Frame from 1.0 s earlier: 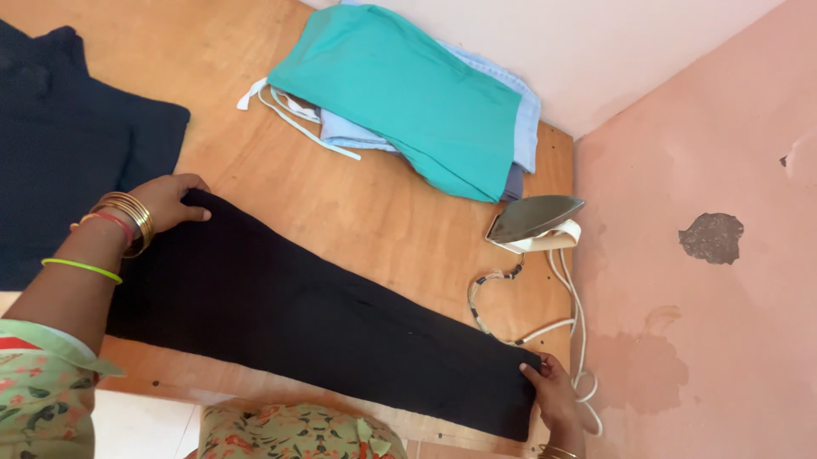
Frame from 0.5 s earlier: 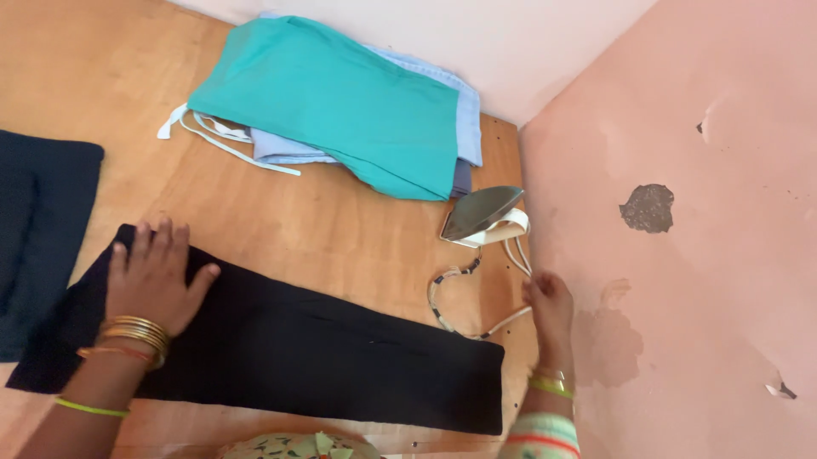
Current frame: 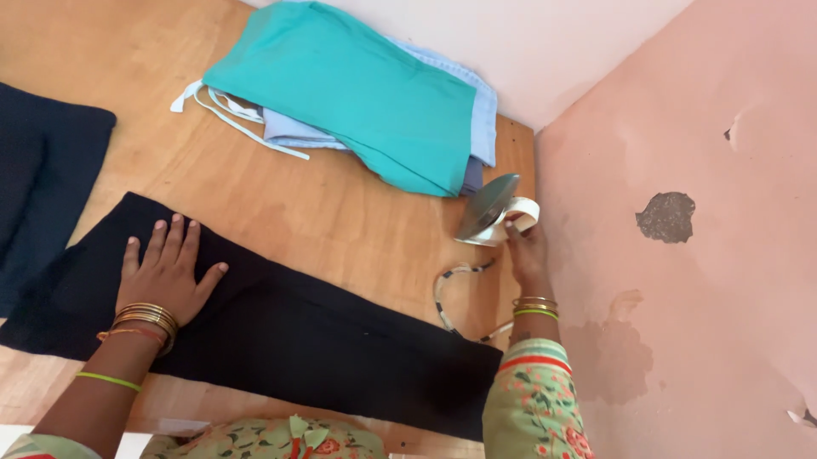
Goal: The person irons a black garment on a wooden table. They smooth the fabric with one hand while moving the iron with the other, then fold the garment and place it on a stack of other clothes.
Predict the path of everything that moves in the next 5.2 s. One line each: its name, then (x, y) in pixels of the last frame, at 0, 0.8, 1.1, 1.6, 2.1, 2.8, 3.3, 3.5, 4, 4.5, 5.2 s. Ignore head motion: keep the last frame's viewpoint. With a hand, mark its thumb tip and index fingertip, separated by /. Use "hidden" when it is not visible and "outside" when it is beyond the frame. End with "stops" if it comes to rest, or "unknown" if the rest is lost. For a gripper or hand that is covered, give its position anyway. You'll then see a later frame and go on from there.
metal iron with white handle: (495, 213) (503, 351) (465, 363) (409, 344) (336, 321) (228, 268) (221, 269) (209, 258) (142, 214) (160, 233) (406, 336)
left hand: (222, 266)/(190, 222) (224, 269)/(193, 224) (222, 272)/(190, 228) (223, 269)/(190, 224) (222, 268)/(192, 223) (200, 252)/(175, 215) (191, 290)/(166, 251) (190, 302)/(162, 258) stops
right hand: (508, 225)/(513, 218) (528, 353)/(528, 329) (485, 360)/(493, 347) (428, 336)/(440, 329) (362, 314)/(374, 304) (250, 259)/(264, 246) (244, 261)/(263, 245) (233, 248)/(251, 236) (160, 206)/(178, 195) (186, 217)/(189, 205) (427, 336)/(438, 313)

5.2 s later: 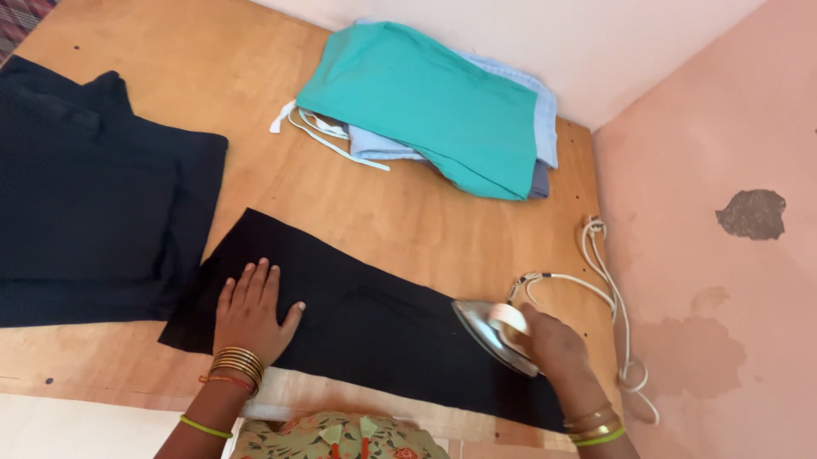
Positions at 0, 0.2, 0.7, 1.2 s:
metal iron with white handle: (498, 334) (544, 358) (580, 379) (499, 360)
right hand: (514, 335)/(522, 313) (562, 360)/(575, 344) (598, 385)/(610, 374) (510, 364)/(517, 345)

